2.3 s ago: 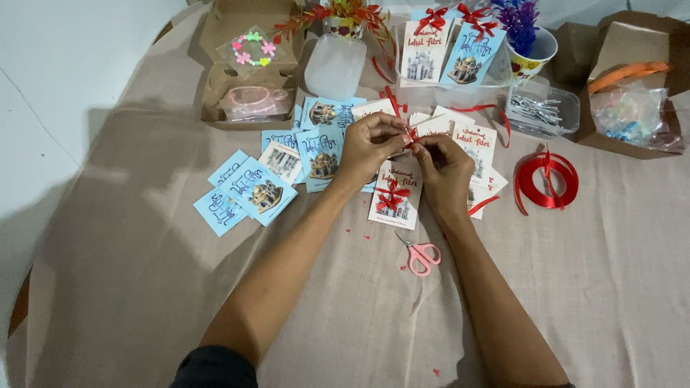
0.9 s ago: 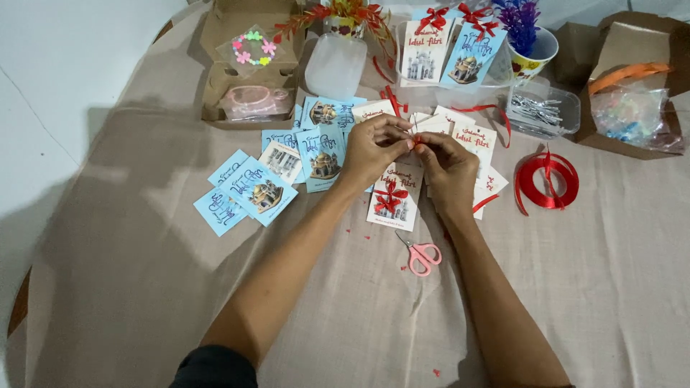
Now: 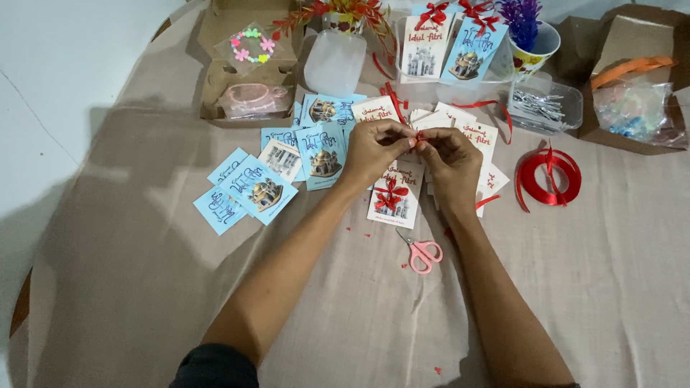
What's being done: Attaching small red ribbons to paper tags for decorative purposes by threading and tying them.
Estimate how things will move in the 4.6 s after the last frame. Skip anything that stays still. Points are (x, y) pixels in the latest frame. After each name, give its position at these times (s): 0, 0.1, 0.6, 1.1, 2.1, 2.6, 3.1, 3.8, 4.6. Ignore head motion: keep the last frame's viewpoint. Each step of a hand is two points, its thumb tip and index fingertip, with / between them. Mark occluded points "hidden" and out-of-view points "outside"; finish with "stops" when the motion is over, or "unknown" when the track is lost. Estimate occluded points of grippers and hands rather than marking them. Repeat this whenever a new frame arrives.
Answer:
left hand: (414, 142)/(416, 132) (415, 141)/(415, 132) (413, 141)/(415, 124) (411, 140)/(414, 122) (411, 141)/(414, 124) (410, 143)/(414, 124) (413, 149)/(412, 117) stops

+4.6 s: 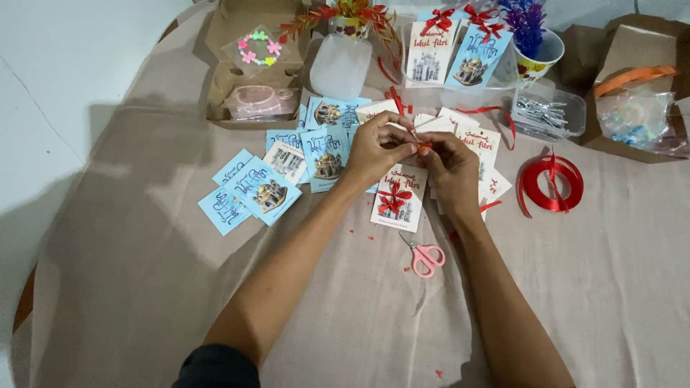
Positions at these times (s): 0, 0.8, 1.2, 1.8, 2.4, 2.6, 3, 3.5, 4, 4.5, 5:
left hand: (413, 149)/(413, 124) (415, 149)/(415, 123) (418, 145)/(418, 137) (417, 142)/(417, 136) (414, 140)/(415, 134) (415, 141)/(416, 136) (417, 140)/(418, 126) (414, 135)/(415, 134) (413, 133)/(414, 130) (416, 143)/(417, 129) (417, 153)/(419, 129)
right hand: (421, 146)/(420, 135) (424, 145)/(424, 141) (420, 149)/(422, 143) (416, 153)/(419, 147) (413, 151)/(415, 145) (412, 151)/(416, 145) (411, 153)/(415, 148) (413, 152)/(417, 149) (413, 153)/(417, 149) (415, 152)/(419, 147) (418, 151)/(429, 145)

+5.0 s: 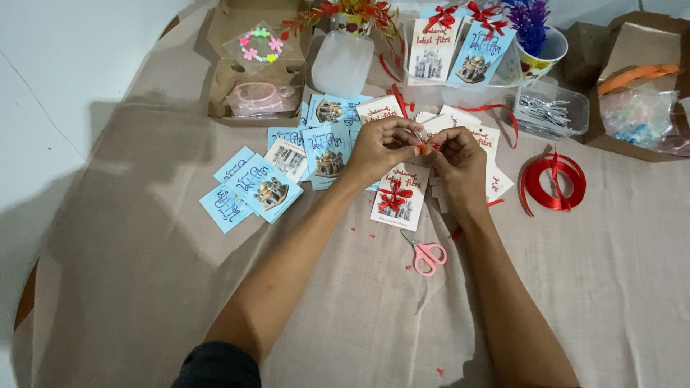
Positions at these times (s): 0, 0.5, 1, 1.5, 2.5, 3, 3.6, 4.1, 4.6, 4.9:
left hand: (419, 151)/(421, 127) (418, 139)/(418, 135) (409, 126)/(408, 123) (414, 131)/(413, 127) (417, 137)/(415, 128) (413, 135)/(413, 125) (416, 136)/(416, 128) (419, 141)/(416, 129) (421, 144)/(420, 121) (421, 147)/(420, 117)

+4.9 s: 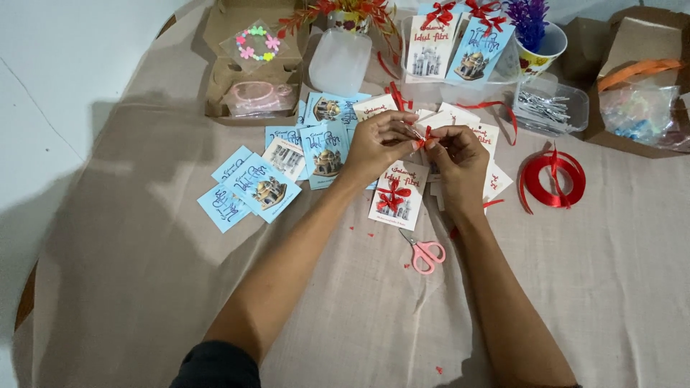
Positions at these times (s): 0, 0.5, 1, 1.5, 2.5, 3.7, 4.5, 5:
left hand: (419, 145)/(418, 115) (420, 144)/(420, 117) (418, 143)/(418, 118) (417, 141)/(416, 116) (415, 134)/(414, 125) (405, 125)/(401, 114) (420, 144)/(419, 130) (395, 124)/(400, 119)
right hand: (426, 141)/(432, 135) (427, 141)/(435, 136) (424, 142)/(433, 135) (423, 147)/(428, 122) (415, 149)/(418, 142) (432, 136)/(438, 133) (424, 139)/(428, 140) (424, 140)/(433, 136)

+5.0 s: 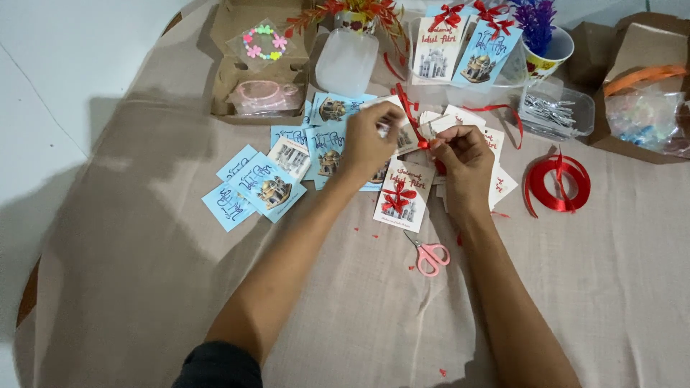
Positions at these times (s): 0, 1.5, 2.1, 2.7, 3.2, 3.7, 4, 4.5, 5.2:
small red ribbon bow with metal pin: (428, 144) (429, 139) (436, 134) (448, 131) (458, 130) (463, 130) (466, 131) (466, 136) (462, 141)
white Idul Fitri paper tag: (392, 125) (420, 128) (435, 124) (440, 126) (446, 117) (448, 113) (453, 114) (455, 115) (458, 119)
left hand: (401, 125)/(407, 120) (413, 124)/(413, 110) (425, 123)/(425, 91) (437, 122)/(437, 113) (443, 123)/(445, 111) (442, 119)/(448, 101) (445, 117)/(454, 108) stops
right hand: (430, 141)/(439, 138) (431, 136)/(437, 131) (436, 128)/(440, 123) (450, 126)/(451, 118) (453, 119)/(461, 115) (451, 118)/(461, 115) (456, 114)/(467, 114) (461, 121)/(469, 120) (464, 123)/(464, 123)

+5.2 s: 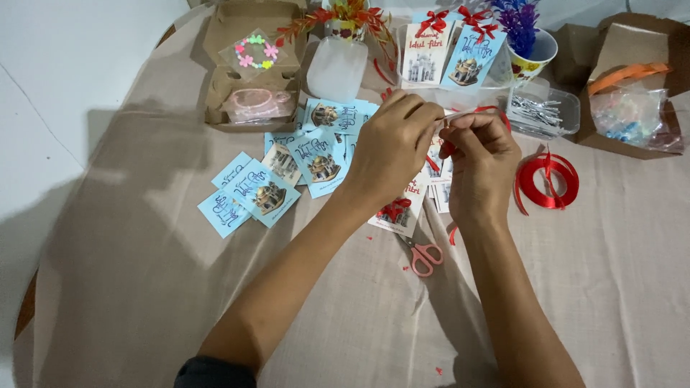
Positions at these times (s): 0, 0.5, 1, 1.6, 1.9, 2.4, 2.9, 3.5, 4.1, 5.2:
small red ribbon bow with metal pin: (450, 142) (447, 139) (449, 142) (450, 140) (455, 139) (454, 139) (453, 137) (440, 131) stops
white Idul Fitri paper tag: (443, 121) (436, 117) (441, 120) (441, 121) (443, 127) (439, 134) (440, 130) (432, 126) (433, 129) (438, 128)
left hand: (437, 119)/(444, 114) (432, 116)/(435, 106) (439, 122)/(443, 115) (434, 118)/(441, 114) (436, 120)/(450, 117) (437, 115)/(439, 120) (437, 128)/(441, 123) (424, 109)/(428, 105) (424, 107)/(428, 104) (433, 110)/(437, 107)
right hand: (451, 124)/(451, 124) (448, 120)/(449, 117) (447, 122)/(448, 121) (446, 122)/(451, 115) (452, 123)/(466, 113) (448, 125)/(471, 112) (441, 124)/(463, 109) (443, 127)/(448, 106) (444, 122)/(450, 109) (444, 120)/(453, 113)

